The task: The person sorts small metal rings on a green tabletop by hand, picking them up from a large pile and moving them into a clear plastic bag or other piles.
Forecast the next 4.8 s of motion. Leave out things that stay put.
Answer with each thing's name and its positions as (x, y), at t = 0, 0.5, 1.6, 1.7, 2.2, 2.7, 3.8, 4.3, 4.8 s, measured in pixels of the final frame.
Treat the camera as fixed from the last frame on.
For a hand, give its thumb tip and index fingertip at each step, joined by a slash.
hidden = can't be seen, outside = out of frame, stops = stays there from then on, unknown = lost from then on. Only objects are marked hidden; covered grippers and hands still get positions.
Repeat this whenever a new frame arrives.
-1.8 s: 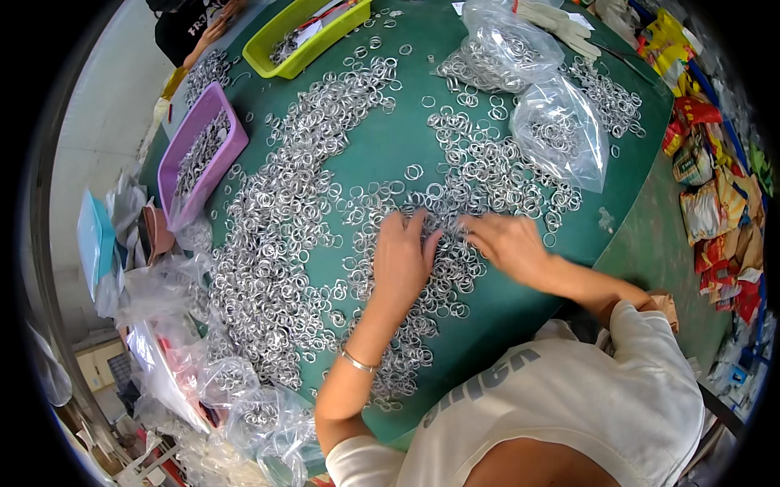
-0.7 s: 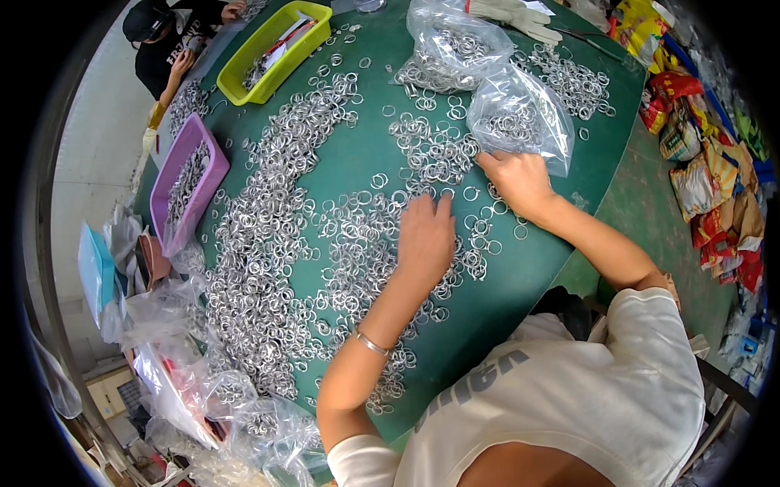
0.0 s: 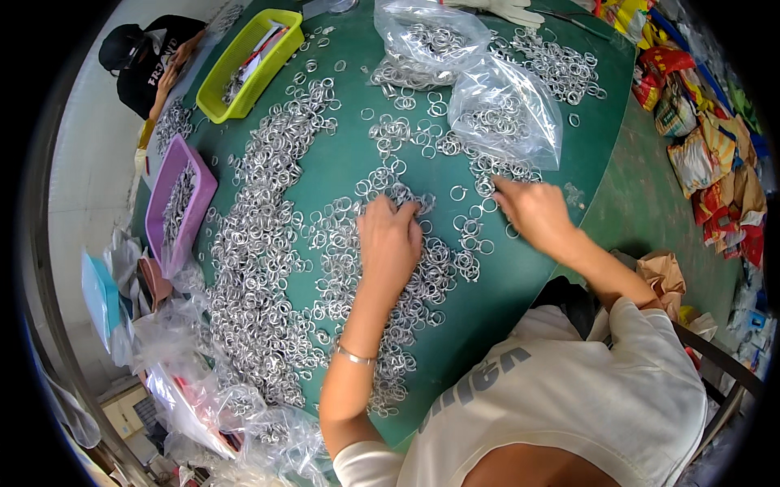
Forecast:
handful of silver metal rings: hidden hidden hidden hidden hidden hidden (465, 209) (453, 208) (477, 169)
pile of silver metal rings: (384, 268) (386, 257) (386, 260) (385, 260) (380, 256) (374, 259) (365, 273) (355, 272) (362, 273)
left hand: (411, 221)/(413, 207) (456, 161)/(441, 134) (459, 264)/(458, 240) (451, 265)/(450, 243) (382, 285)/(374, 267) (413, 277)/(396, 254) (426, 273)/(419, 263) (372, 288)/(391, 290) (364, 272)/(372, 242)
right hand: (499, 199)/(496, 181) (509, 179)/(516, 164) (501, 228)/(498, 210) (497, 236)/(491, 219) (460, 228)/(450, 214) (457, 233)/(456, 226) (442, 222)/(440, 213) (430, 230)/(425, 214) (458, 175)/(462, 172)

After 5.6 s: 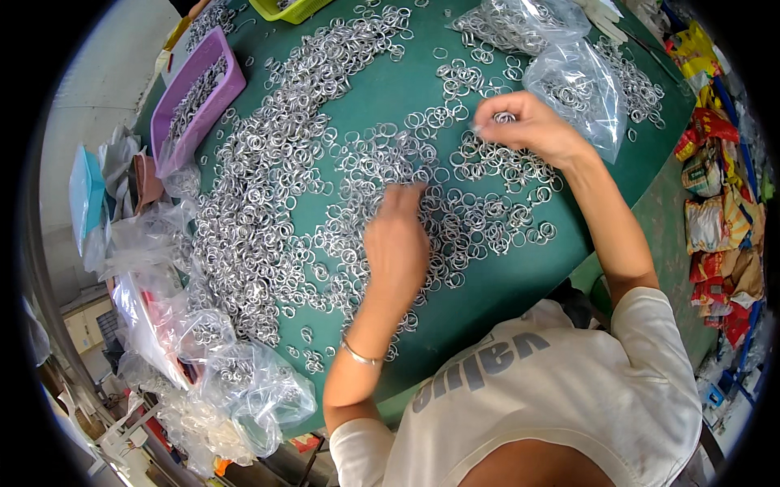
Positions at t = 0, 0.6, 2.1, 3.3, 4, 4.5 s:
handful of silver metal rings: (503, 118) (483, 167) (490, 172) (528, 173) (519, 212) (537, 171)
pile of silver metal rings: (388, 213) (381, 217) (378, 228) stops
left hand: (418, 208)/(426, 187) (445, 256)/(457, 234) (389, 276)/(404, 242) (427, 223)/(430, 237) (499, 224)/(499, 212) (473, 190)/(473, 181)
right hand: (485, 128)/(485, 132) (465, 178)/(458, 168) (470, 182)/(477, 176) (513, 176)/(510, 175) (509, 200)/(497, 204) (528, 178)/(529, 164)

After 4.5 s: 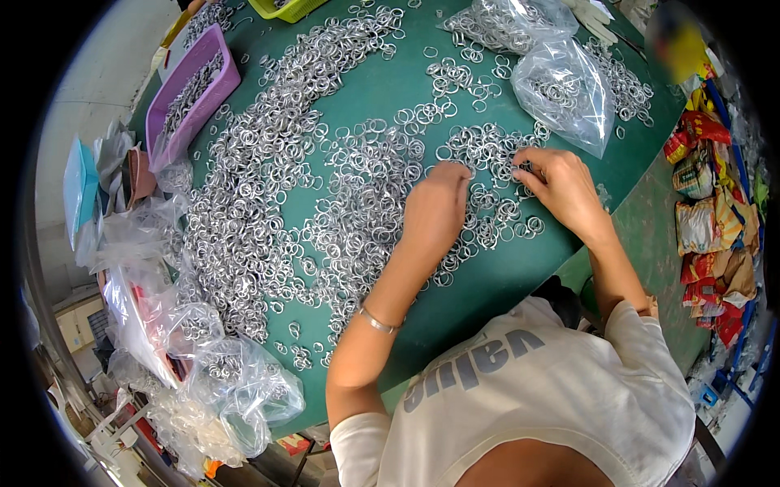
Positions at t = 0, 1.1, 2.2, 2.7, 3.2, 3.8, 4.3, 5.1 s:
handful of silver metal rings: (528, 167) hidden hidden hidden hidden (451, 205) (451, 209) (421, 247)
pile of silver metal rings: (369, 213) (369, 213) (368, 232) (360, 234) (363, 232) (356, 227) (355, 229) (343, 242)
left hand: (464, 184)/(465, 175) (414, 255)/(429, 246) (415, 277)/(407, 265) (402, 261)/(386, 241) (354, 277)/(352, 253) (390, 236)/(386, 230) (399, 235)/(389, 229) (409, 260)/(404, 254)
right hand: (519, 173)/(520, 160) (479, 229)/(481, 214) (476, 198)/(478, 193) (432, 227)/(421, 208) (477, 187)/(468, 169) (431, 209)/(435, 201) (448, 204)/(428, 197) (412, 231)/(405, 244)

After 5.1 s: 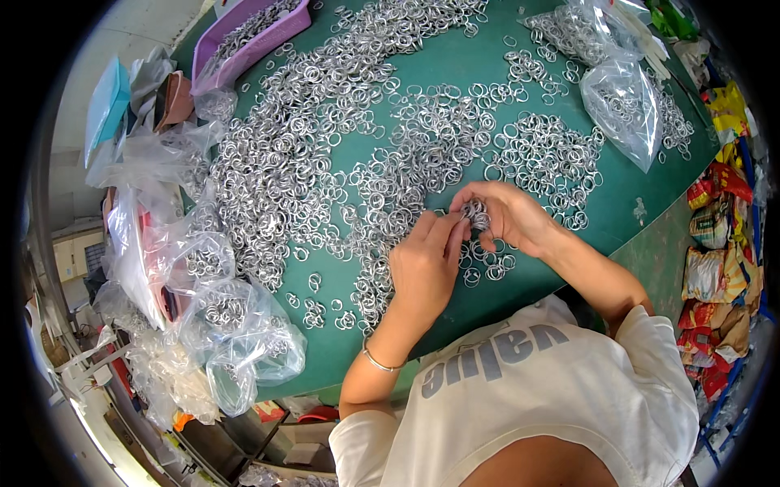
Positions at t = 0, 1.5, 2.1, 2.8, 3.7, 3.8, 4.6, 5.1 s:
handful of silver metal rings: (475, 215) hidden (527, 170) hidden (522, 196) (522, 197) (495, 207) (495, 197)
small bunch of silver metal rings: hidden hidden hidden (429, 221) (428, 229) (426, 231) (428, 215) (449, 236)
left hand: (459, 227)/(457, 219) (414, 216)/(409, 212) (440, 224)/(431, 218) (424, 219)/(430, 221) (431, 224)/(441, 223) (427, 227)/(435, 224) (424, 220)/(424, 216) (436, 210)/(457, 197)
right hand: (470, 197)/(458, 210) (492, 167)/(491, 159) (528, 134)/(527, 161) (525, 160)/(522, 146) (515, 152)/(517, 192) (518, 151)/(520, 202) (479, 188)/(471, 194) (500, 161)/(478, 177)

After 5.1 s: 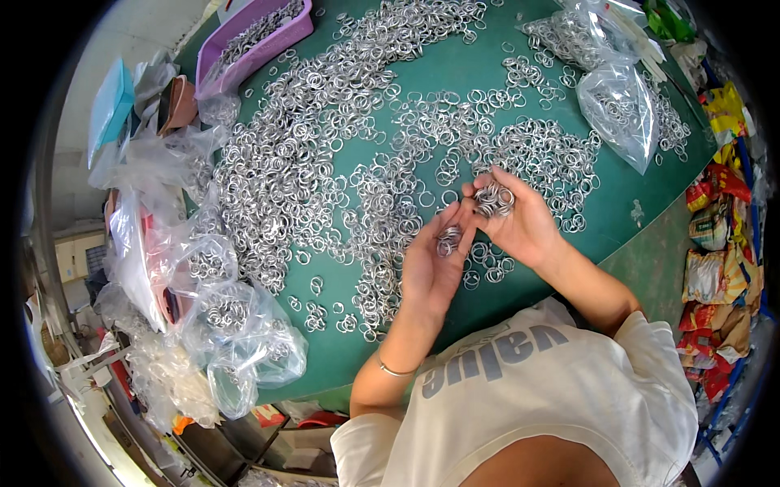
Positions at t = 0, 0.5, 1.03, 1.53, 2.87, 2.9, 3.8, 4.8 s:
handful of silver metal rings: (494, 201) (485, 200) (618, 42) hidden hidden hidden hidden hidden
pile of silver metal rings: (388, 213) (388, 213) (388, 213) (403, 210) (394, 236) (394, 236) (384, 240) (368, 259)
left hand: (436, 214)/(456, 202) (482, 199)/(451, 160) (380, 226)/(385, 186) (412, 187)/(402, 157) (417, 196)/(403, 169) (423, 199)/(408, 170) (400, 253)/(378, 228) (381, 265)/(364, 246)
right hand: (499, 165)/(476, 181) (494, 172)/(470, 166) (628, 33)/(616, 19) (474, 151)/(464, 114) (473, 130)/(460, 128) (472, 132)/(458, 130) (467, 192)/(468, 184) (449, 216)/(447, 204)

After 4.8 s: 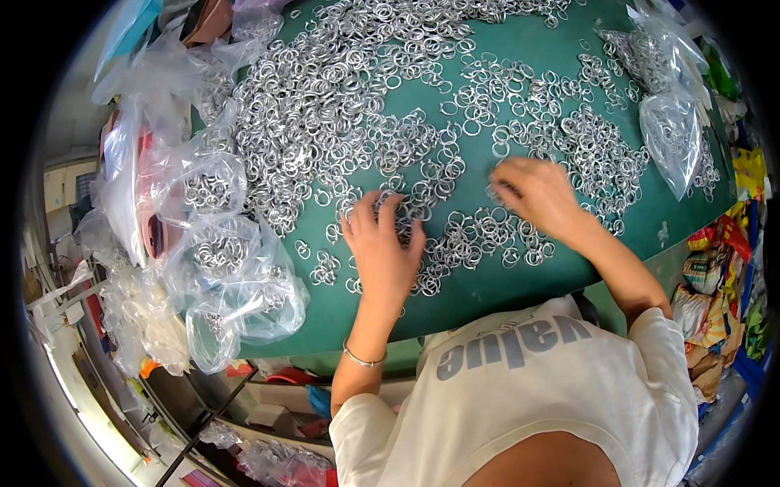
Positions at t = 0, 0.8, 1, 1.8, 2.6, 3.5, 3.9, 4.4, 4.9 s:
pile of silver metal rings: (402, 213) (380, 225) (372, 229) (360, 238) (353, 232) stops
left hand: (412, 223)/(399, 198) (398, 231)/(379, 209) (381, 230)/(369, 223) (369, 227)/(353, 209) (403, 211)/(414, 198) (393, 193)/(389, 166) (413, 186)/(409, 162) (335, 185)/(326, 161) (329, 191)/(311, 157)
right hand: (496, 187)/(498, 174) (492, 162)/(505, 157) (489, 164)/(494, 142) (500, 163)/(521, 168) (478, 185)/(486, 176) (458, 186)/(465, 165) (436, 177)/(436, 158) (445, 190)/(441, 168) (431, 188)/(422, 178)

